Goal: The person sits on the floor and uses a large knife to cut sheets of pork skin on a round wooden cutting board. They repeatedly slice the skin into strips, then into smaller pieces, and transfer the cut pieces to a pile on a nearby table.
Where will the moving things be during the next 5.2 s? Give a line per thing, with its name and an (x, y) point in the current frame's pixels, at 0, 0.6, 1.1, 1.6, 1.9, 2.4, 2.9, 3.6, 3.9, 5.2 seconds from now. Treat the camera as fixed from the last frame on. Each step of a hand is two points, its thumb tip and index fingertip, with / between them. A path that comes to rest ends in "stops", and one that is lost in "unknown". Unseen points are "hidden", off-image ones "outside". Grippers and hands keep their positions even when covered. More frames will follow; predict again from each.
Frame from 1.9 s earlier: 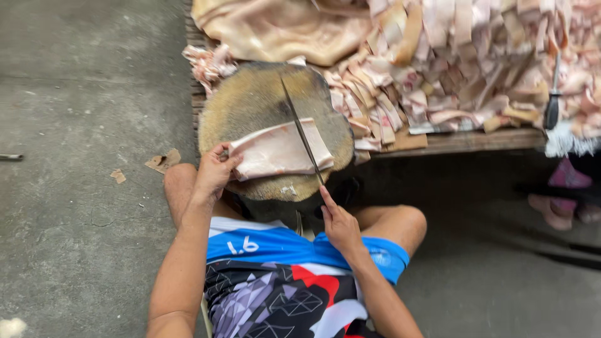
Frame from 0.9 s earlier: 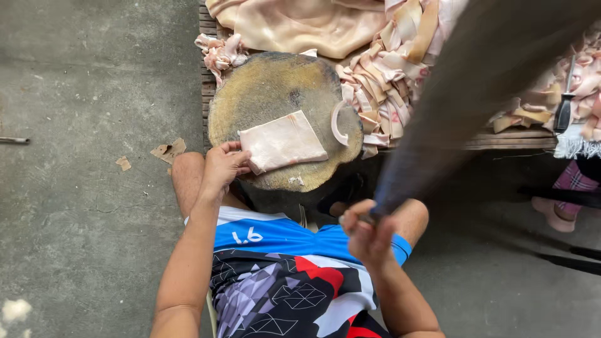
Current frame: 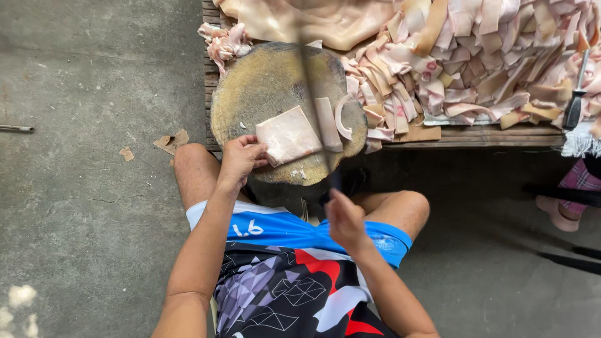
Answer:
large machete knife: (316, 117) (366, 101) (291, 139) (388, 132) (353, 153) (327, 158) (364, 110) (321, 115) (331, 107) (323, 114)
rectangular pork skin piece: (287, 136) (280, 135) (271, 137) (288, 142) (288, 142) (237, 148) (304, 141) (303, 147) stops
flat pork skin strip: hidden (307, 122) (307, 122) (316, 125) (304, 110) hidden hidden hidden hidden hidden
short pork skin strip: hidden hidden hidden (300, 136) (300, 136) (308, 114) hidden hidden hidden hidden
left hand: (264, 142)/(263, 138) (261, 141)/(261, 142) (269, 140)/(255, 123) (315, 134)/(306, 101) (304, 121)/(300, 112) (242, 147)/(236, 140) (290, 140)/(292, 136) (289, 148)/(288, 147) (287, 149)/(287, 147) (284, 150)/(284, 149)
right hand: (332, 209)/(340, 194) (349, 214)/(367, 194) (315, 195)/(315, 172) (372, 206)/(382, 182) (367, 224)/(374, 198) (346, 204)/(348, 181) (368, 173)/(379, 146) (332, 188)/(340, 164) (339, 196)/(351, 177) (336, 201)/(345, 182)

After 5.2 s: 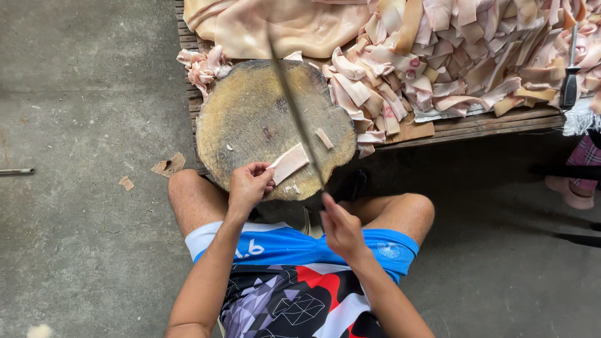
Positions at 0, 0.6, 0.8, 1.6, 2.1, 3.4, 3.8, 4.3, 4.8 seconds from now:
large machete knife: (302, 131) (313, 118) (287, 143) (282, 152) (281, 130) (295, 141) (309, 149) (381, 147) (369, 148)
left hand: (271, 169)/(271, 167) (270, 166)/(271, 165) (269, 166)/(270, 164) (269, 165)/(269, 162) (266, 167)/(263, 161) (274, 153)/(274, 148) (276, 136)/(301, 139) (328, 136)/(312, 126) (328, 164)/(325, 151)
right hand: (324, 217)/(330, 198) (331, 221)/(339, 200) (312, 209)/(312, 185) (308, 212)/(306, 190) (318, 229)/(320, 206) (319, 217)/(323, 188) (343, 211)/(337, 184) (384, 209)/(388, 183) (375, 200)/(380, 178)

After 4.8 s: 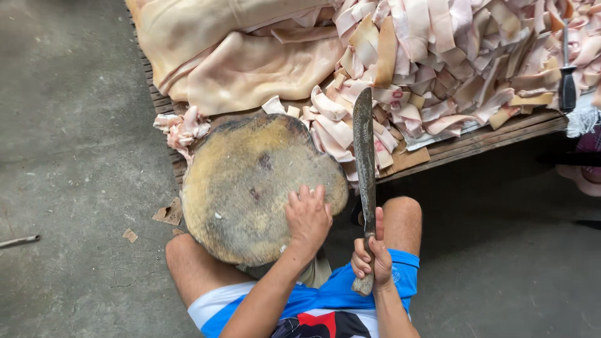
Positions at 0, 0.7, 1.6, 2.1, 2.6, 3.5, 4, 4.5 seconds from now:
large machete knife: (365, 178) (408, 170) (352, 203) (380, 189) (321, 183) (305, 224) (315, 214) (300, 189)
long pork skin sheet: (261, 73) (261, 73) (275, 36) (273, 165) (268, 190) (270, 184) (266, 179) (253, 181)
left hand: (323, 202)/(319, 189) (379, 79)/(375, 67) (258, 52)/(264, 42) (220, 203)/(209, 177) (216, 222)/(211, 204) (215, 213)/(213, 194) (215, 212)/(209, 191) (202, 222)/(190, 201)
right hand: (375, 238)/(379, 210) (398, 242)/(416, 210) (354, 255)/(365, 229) (373, 248)/(388, 218) (340, 257)/(348, 230) (334, 270)/(338, 256) (346, 276)/(343, 251) (329, 246)/(329, 217)

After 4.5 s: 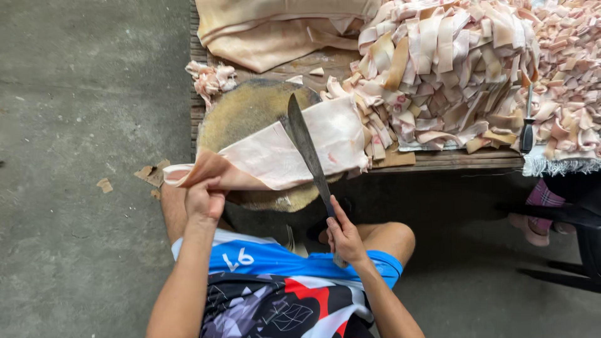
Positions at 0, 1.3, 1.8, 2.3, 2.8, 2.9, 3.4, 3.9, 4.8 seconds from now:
large machete knife: (313, 164) (302, 144) (296, 163) (313, 172) (304, 160) (299, 159) (320, 128) (289, 170) (335, 146)
long pork skin sheet: (272, 153) (280, 159) (261, 164) (261, 169) (263, 167) (263, 169) (261, 164) (257, 169) (273, 161)
wide square pork skin piece: hidden hidden (341, 144) (341, 144) (341, 144) (341, 144) (341, 144) (341, 144) (360, 138)
left hand: (217, 181)/(210, 163) (226, 174)/(219, 154) (223, 179)/(214, 157) (223, 180)/(215, 160) (229, 181)/(221, 164) (233, 182)/(222, 165) (234, 180)/(224, 162) (230, 181)/(221, 163) (229, 169)/(227, 161)
right hand: (328, 217)/(332, 193) (325, 220)/(329, 194) (318, 220)/(318, 198) (339, 242)/(341, 216) (321, 225)/(322, 201) (321, 223)/(321, 200) (338, 232)/(338, 208) (312, 231)/(311, 208) (349, 198)/(351, 175)

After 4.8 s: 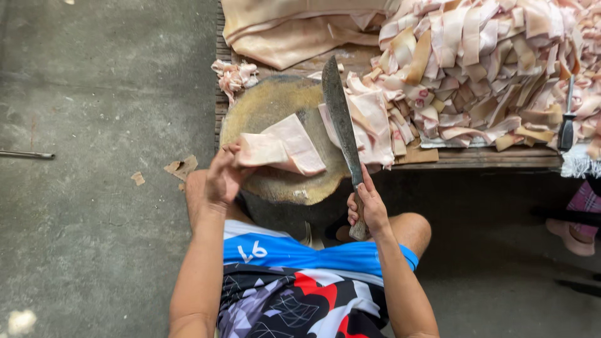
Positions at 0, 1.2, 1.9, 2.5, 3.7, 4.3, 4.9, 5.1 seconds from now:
large machete knife: (345, 136) (390, 121) (320, 140) (480, 136) (312, 149) (317, 166) (302, 150) (312, 124)
long pork skin sheet: (282, 148) (286, 159) (285, 162) (286, 159) (276, 162) (274, 168) (281, 166) (283, 165)
left hand: (239, 155)/(238, 147) (250, 153)/(252, 138) (255, 157)/(255, 141) (255, 156)/(254, 140) (268, 143)/(288, 138) (258, 144)/(279, 136) (262, 148)/(260, 143) (259, 147)/(258, 142)
right hand: (358, 188)/(361, 166) (370, 224)/(377, 201) (332, 213)/(338, 187) (366, 237)/(374, 206) (327, 211)/(329, 188) (330, 218)/(332, 195) (319, 213)/(321, 189) (338, 220)/(343, 193)

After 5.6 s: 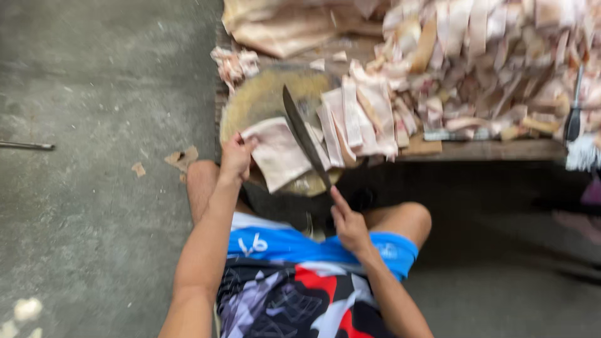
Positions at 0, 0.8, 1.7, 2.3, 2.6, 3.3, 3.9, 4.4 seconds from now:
large machete knife: (311, 152) (303, 124) (304, 126) (464, 104) (299, 139) (386, 151) (420, 152) (386, 146)
long pork skin sheet: (279, 154) (291, 148) (297, 147) (297, 147) (297, 147) (297, 147) (297, 147) (315, 151)
left hand: (257, 136)/(256, 129) (264, 131)/(264, 129) (258, 135)/(257, 137) (256, 140)/(257, 142) (264, 138)/(261, 133) (337, 119)/(335, 110) (373, 145)/(366, 128) (306, 150)/(336, 134)
right hand: (333, 209)/(334, 187) (328, 202)/(332, 176) (324, 204)/(328, 180) (361, 217)/(347, 206) (316, 201)/(319, 178) (372, 213)/(370, 192) (400, 204)/(392, 183) (377, 199)/(367, 181)

